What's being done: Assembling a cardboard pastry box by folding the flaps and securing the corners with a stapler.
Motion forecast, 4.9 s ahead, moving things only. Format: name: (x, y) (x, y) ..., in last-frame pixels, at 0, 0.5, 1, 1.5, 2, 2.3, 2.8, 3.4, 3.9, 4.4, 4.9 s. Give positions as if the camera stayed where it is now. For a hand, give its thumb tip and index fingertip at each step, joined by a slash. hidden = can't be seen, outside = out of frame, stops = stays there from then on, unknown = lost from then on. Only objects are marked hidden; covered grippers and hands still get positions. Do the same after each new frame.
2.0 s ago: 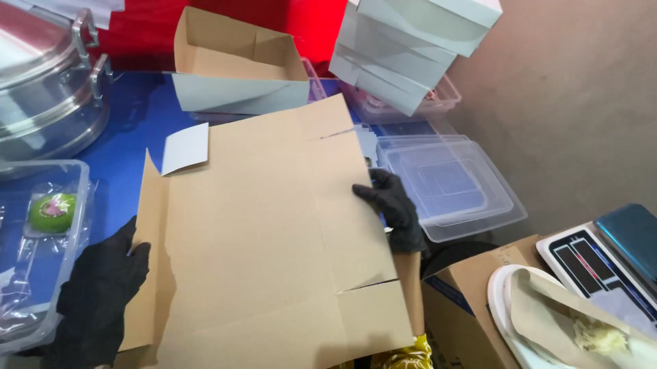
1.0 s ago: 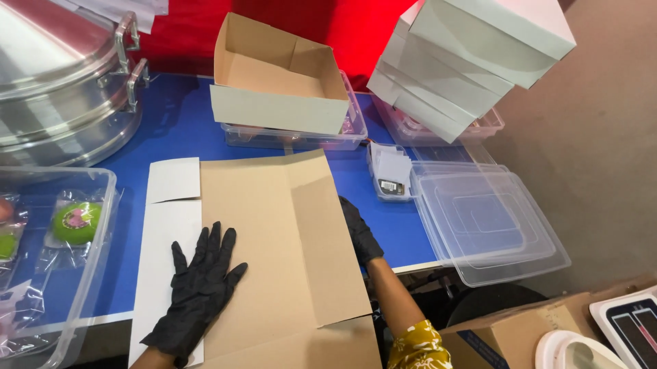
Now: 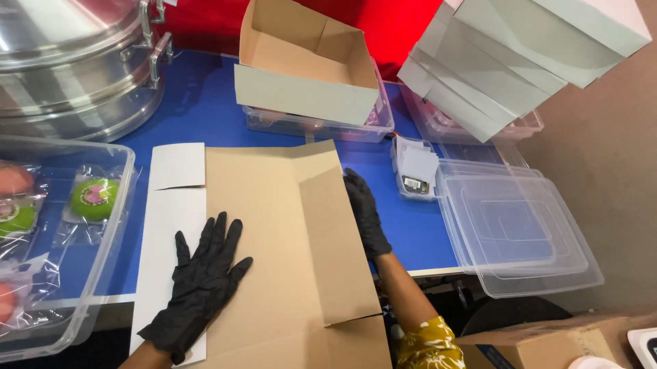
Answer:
flat cardboard box blank: (263, 261) (298, 269) (296, 268) (271, 268) (276, 268) (274, 266) stops
left hand: (245, 262)/(236, 223) (270, 239)/(274, 230) (241, 211)/(239, 186) (244, 211)/(240, 187) (265, 218)/(240, 185) (288, 216)/(255, 178) (308, 224)/(274, 177) (304, 224)/(273, 176) (241, 201)/(253, 175) (224, 190)/(226, 169) (221, 186)/(190, 151)
right hand: (343, 184)/(346, 171) (387, 201)/(386, 196) (391, 209)/(392, 194) (304, 240)/(299, 215) (311, 213)/(300, 207) (299, 203)/(296, 200) (340, 185)/(369, 162) (296, 203)/(294, 181) (302, 177)/(295, 169) (302, 172)/(293, 156) (302, 179)/(326, 148)

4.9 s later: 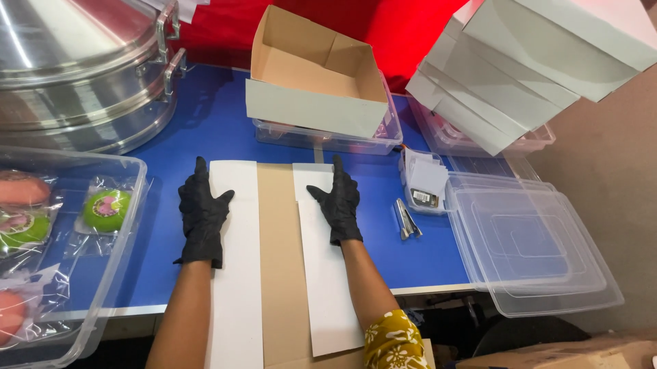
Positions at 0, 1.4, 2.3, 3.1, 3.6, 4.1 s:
flat cardboard box blank: (281, 272) (291, 266) stops
open cardboard box: (316, 77) (314, 83) (336, 92) (342, 73) (329, 75) (332, 82)
left hand: (231, 194)/(201, 160) (235, 197)/(228, 184) (236, 197)/(232, 187) (235, 196)/(231, 186) (236, 195)/(233, 185) (234, 195)/(228, 181)
right hand: (310, 188)/(335, 157) (285, 113)/(298, 99) (386, 128)/(389, 112) (367, 129)/(372, 118) (351, 123)/(353, 109) (355, 144)/(357, 125)

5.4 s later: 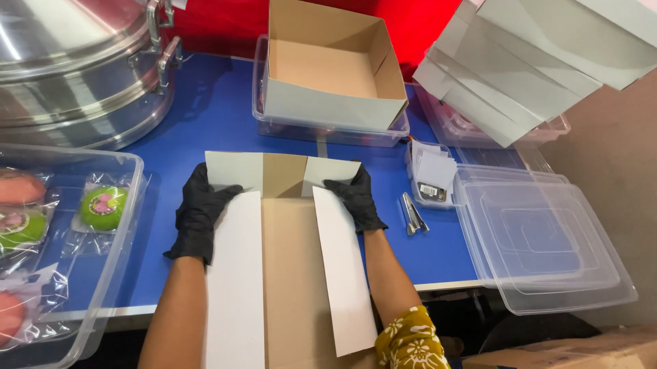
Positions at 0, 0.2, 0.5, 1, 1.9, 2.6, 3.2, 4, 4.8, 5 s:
flat cardboard box blank: (291, 272) (291, 277) (283, 280) (281, 273) (301, 266) (303, 268) (298, 269) (306, 271) (294, 271) (289, 272)
left hand: (246, 188)/(223, 168) (249, 189)/(227, 174) (236, 211)/(229, 186) (235, 183)/(226, 171) (268, 184)/(291, 171) (280, 210)/(278, 201) (279, 203)/(252, 187) (270, 206)/(269, 190) (206, 193)/(202, 145) (241, 184)/(232, 145)
right hand: (320, 186)/(338, 167) (326, 208)/(331, 172) (325, 211)/(330, 188) (314, 182)/(354, 149) (361, 164)/(371, 163) (326, 168)/(337, 159) (302, 188)/(309, 164) (328, 204)/(318, 153) (342, 170)/(349, 159) (333, 175)/(333, 154)

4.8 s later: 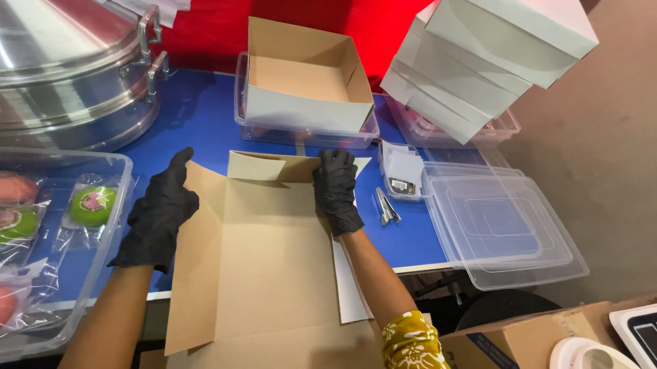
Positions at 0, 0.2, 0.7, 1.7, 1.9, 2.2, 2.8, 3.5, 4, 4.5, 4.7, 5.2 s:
flat cardboard box blank: (277, 266) (272, 267) (285, 270) (295, 275) (293, 271) (291, 263) (293, 259) (293, 256) (293, 258) (293, 264) (293, 262) (294, 271)
left hand: (191, 195)/(186, 151) (224, 185)/(215, 150) (265, 186)/(245, 144) (262, 221)/(267, 206) (269, 214)/(266, 203) (289, 203)/(278, 190) (315, 235)/(317, 199) (314, 234)/(320, 210) stops
right hand: (319, 172)/(324, 161) (311, 176)/(309, 156) (308, 196)/(303, 160) (320, 201)/(313, 195) (311, 202)/(302, 194) (313, 192)/(299, 172) (309, 191)/(305, 161) (283, 160)/(289, 148) (273, 167)/(283, 153) (290, 177)/(288, 160) (298, 184)/(284, 160) (331, 188)/(327, 175)

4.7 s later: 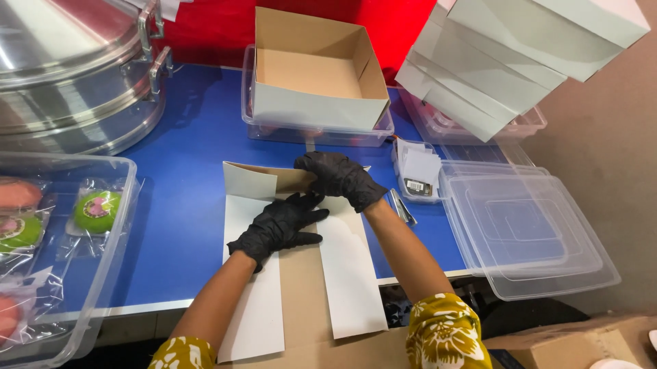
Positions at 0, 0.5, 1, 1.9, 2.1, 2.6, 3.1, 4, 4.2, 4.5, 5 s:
flat cardboard box blank: (301, 269) (302, 277) (301, 279) (302, 286) (301, 289) (299, 286) (291, 293) (288, 299) (288, 299) (286, 294) (286, 272)
left hand: (321, 241)/(329, 212) (322, 239)/(329, 212) (319, 240)/(327, 215) (310, 253)/(313, 227) (309, 250)/(302, 229) (286, 221)/(285, 204) (276, 222)/(259, 210) (245, 231)/(250, 200) (242, 234)/(270, 212) (268, 248)/(269, 205) (252, 212)/(243, 182)
right hand: (306, 185)/(292, 160) (341, 190)/(337, 175) (338, 207)/(337, 189) (277, 210)/(269, 182) (278, 224)/(271, 204) (290, 221)/(273, 190) (309, 215)/(295, 202) (302, 238)/(293, 212) (309, 241)/(304, 210) (303, 243)/(299, 204) (314, 268)/(319, 208)

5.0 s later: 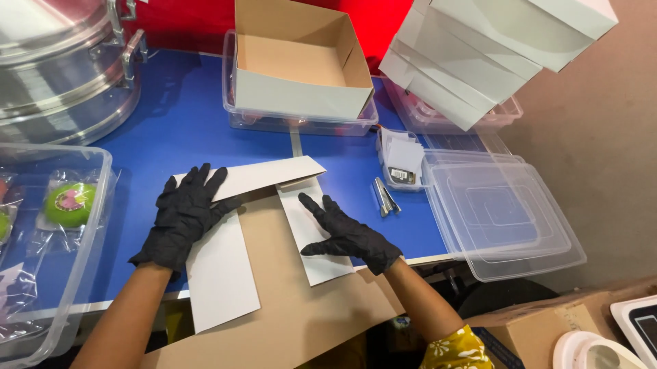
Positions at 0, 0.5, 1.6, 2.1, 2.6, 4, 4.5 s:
flat cardboard box blank: (272, 261) (270, 270) (282, 242) (275, 242) (272, 243) (266, 236) (266, 232)
left hand: (235, 202)/(225, 172) (237, 211)/(236, 186) (233, 199)/(235, 172) (220, 203)/(223, 178) (222, 203)/(222, 177) (300, 213)/(311, 193) (297, 209)/(308, 189)
right hand: (300, 256)/(303, 197) (300, 262)/(295, 224) (372, 275)/(397, 253) (366, 218)/(375, 199) (319, 306)/(322, 254) (361, 284)/(331, 240) (375, 303)/(361, 269)

